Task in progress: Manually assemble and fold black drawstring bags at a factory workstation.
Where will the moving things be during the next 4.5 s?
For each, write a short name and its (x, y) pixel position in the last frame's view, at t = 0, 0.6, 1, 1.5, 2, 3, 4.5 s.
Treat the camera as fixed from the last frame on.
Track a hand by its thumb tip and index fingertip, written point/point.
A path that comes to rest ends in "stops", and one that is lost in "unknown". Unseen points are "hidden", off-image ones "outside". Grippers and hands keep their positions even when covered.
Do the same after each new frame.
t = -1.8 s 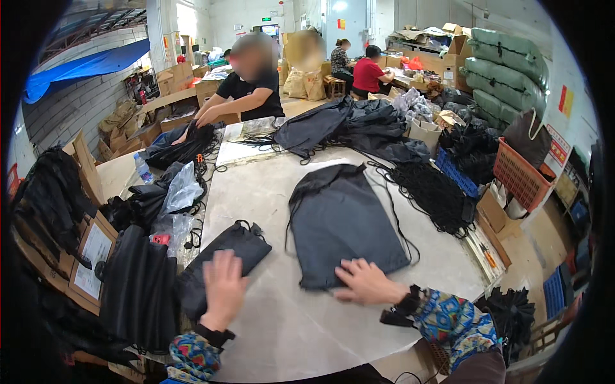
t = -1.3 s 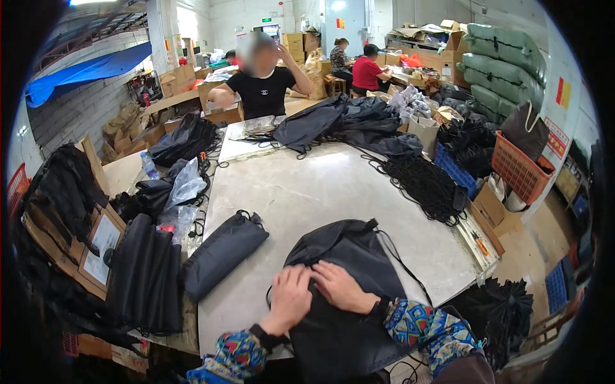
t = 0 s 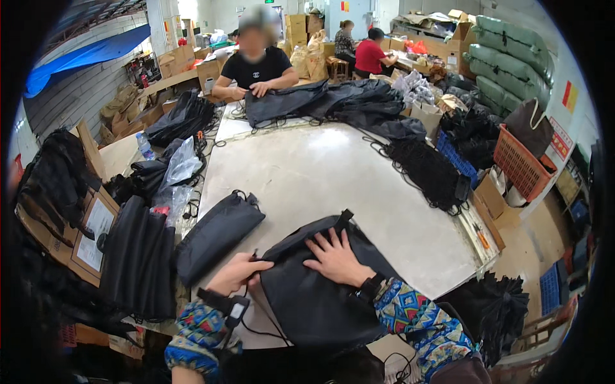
black drawstring bag: (322, 288) (317, 289) (321, 280) (314, 286) (323, 273) (326, 269) (332, 282)
left hand: (271, 264)/(264, 270) (214, 313)/(225, 293) (313, 271)/(298, 240) (310, 273)/(291, 237) (300, 254)/(289, 248) (262, 241)/(262, 237) (278, 281)/(290, 276)
right hand: (308, 263)/(309, 239) (304, 245)/(313, 232) (340, 220)/(350, 203) (423, 259)/(411, 256) (351, 274)/(358, 261) (365, 222)/(361, 217) (378, 275)/(375, 280)

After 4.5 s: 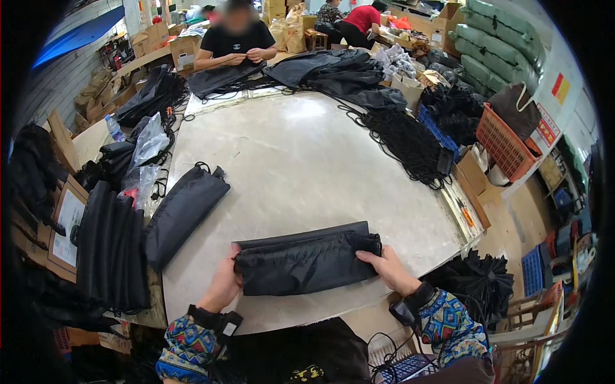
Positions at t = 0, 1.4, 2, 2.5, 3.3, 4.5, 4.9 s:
black drawstring bag: (307, 261) (301, 259) (185, 205) (185, 209) (184, 203) stops
left hand: (248, 262)/(261, 255) (298, 243)/(287, 228) (168, 200)/(164, 198) (173, 206)/(165, 202) (190, 219)/(175, 202) (306, 327)/(337, 300) (378, 315)/(403, 294)
right hand: (359, 252)/(356, 256) (327, 270)/(326, 246) (334, 270)/(327, 254) (186, 200)/(183, 179) (204, 175)/(206, 155) (465, 379)/(463, 377) outside

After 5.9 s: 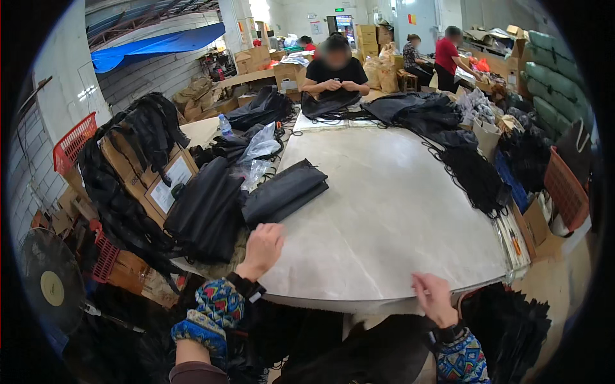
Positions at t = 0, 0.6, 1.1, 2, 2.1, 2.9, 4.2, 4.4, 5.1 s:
black drawstring bag: (285, 190) (289, 196) (298, 215) (382, 216) (382, 216) (375, 201) stops
small stack of folded black bags: (286, 195) (290, 200) (297, 216) (382, 217) (382, 218) (375, 203) stops
large stack of folded black bags: (206, 211) (206, 211) (206, 211) (206, 211) (206, 211) (206, 211) (217, 217) stops
frayed black fabric strip: hidden hidden hidden (309, 265) (310, 266) (317, 214) (292, 228) stops
left hand: (285, 242)/(281, 227) (277, 194)/(266, 188) (292, 214)/(280, 219) (292, 248)/(295, 244) (292, 246)/(294, 242) (283, 202)/(284, 198) (191, 221)/(195, 229) (194, 221)/(196, 228) (196, 216)/(196, 220)
right hand: (416, 283)/(415, 276) (291, 212)/(294, 221) (300, 211)/(307, 212) (386, 212)/(390, 210) (387, 211)/(391, 209) (317, 244)/(314, 241) (233, 218)/(236, 229) (231, 222)/(236, 232) (246, 222)/(249, 226)

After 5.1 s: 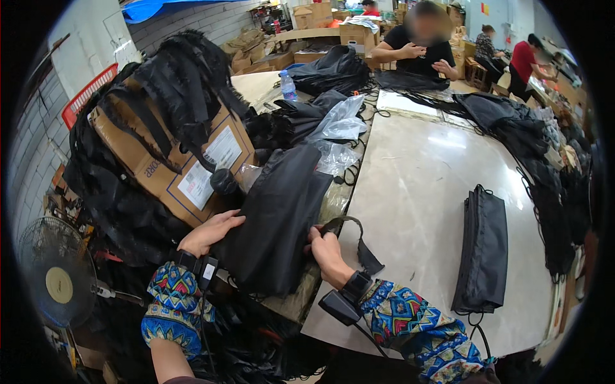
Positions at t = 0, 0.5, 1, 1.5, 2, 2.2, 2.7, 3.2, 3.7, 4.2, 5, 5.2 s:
left hand: (245, 218)/(242, 214) (224, 206)/(238, 212) (218, 203)/(228, 212) (212, 206)/(221, 214) (210, 210)/(218, 216) (209, 210)/(218, 215) (210, 209)/(217, 212) (204, 210)/(212, 212) (201, 212)/(208, 212) unknown
right hand: (313, 229)/(314, 231) (306, 263)/(319, 253) (249, 266)/(266, 245) (253, 258)/(270, 239) (247, 259)/(262, 238) (250, 259)/(263, 240) (251, 262)/(262, 241) (257, 258)/(269, 239) (254, 258)/(270, 240) (245, 261)/(261, 239) (249, 266)/(259, 239) (245, 264)/(256, 236)

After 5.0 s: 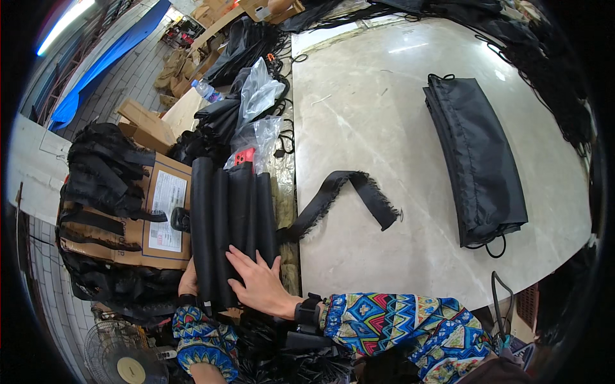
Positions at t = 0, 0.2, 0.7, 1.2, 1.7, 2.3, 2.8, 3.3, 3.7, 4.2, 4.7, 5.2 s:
black drawstring bag: (479, 160) (479, 160) (479, 160) (479, 160) (479, 160) (467, 163) (343, 182) (209, 221) (210, 221) hidden hidden hidden
small stack of folded black bags: (476, 162) (476, 162) (476, 162) (476, 162) (476, 162) (466, 164) (348, 180) (211, 223) (211, 222) (204, 224) hidden hidden
large stack of folded black bags: (234, 233) (231, 235) (231, 236) (235, 229) (238, 224) (237, 229) (242, 225) (258, 215) (250, 217) (233, 224) (229, 230) (229, 230)
right hand: (232, 282)/(231, 253) (229, 282)/(226, 253) (228, 282)/(224, 253) (243, 283)/(240, 257) (497, 147)/(507, 141) (476, 157)/(471, 159) (371, 175)/(362, 169) (207, 230)/(229, 209) (211, 234)/(237, 215) (253, 228)/(266, 210) (229, 253)/(243, 229) (291, 288)/(281, 269)

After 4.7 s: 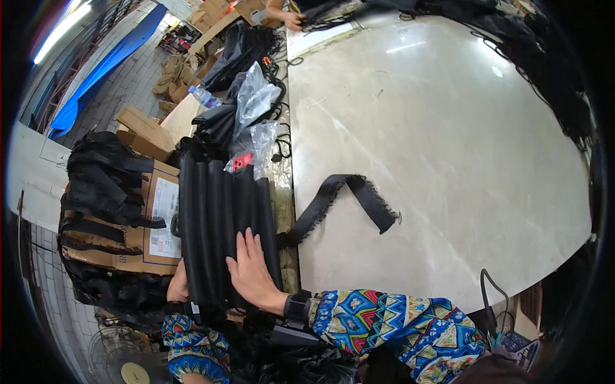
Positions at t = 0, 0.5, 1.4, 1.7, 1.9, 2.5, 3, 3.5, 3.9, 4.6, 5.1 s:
small stack of folded black bags: hidden hidden (193, 236) (194, 234) (195, 232) (196, 229) (200, 228) (206, 225) (209, 223) (209, 225) (214, 235)
large stack of folded black bags: (229, 235) (228, 236) (228, 236) (229, 235) (230, 234) (233, 232) (235, 230) (237, 227) (237, 221) (237, 227) (238, 229)
frayed black fabric strip: (334, 182) (334, 182) (334, 182) (334, 182) (334, 182) (334, 182) (334, 182) (334, 182) (334, 182) (337, 187) (299, 165)
right hand: (229, 258)/(243, 234) (291, 292)/(281, 274) (291, 286)/(279, 273) (263, 298)/(253, 263) (262, 300)/(252, 263) (278, 290)/(268, 274) (282, 283)/(264, 261) (273, 264)/(244, 243) (252, 254)/(221, 236) (316, 221)/(317, 215) (291, 158)/(300, 145)

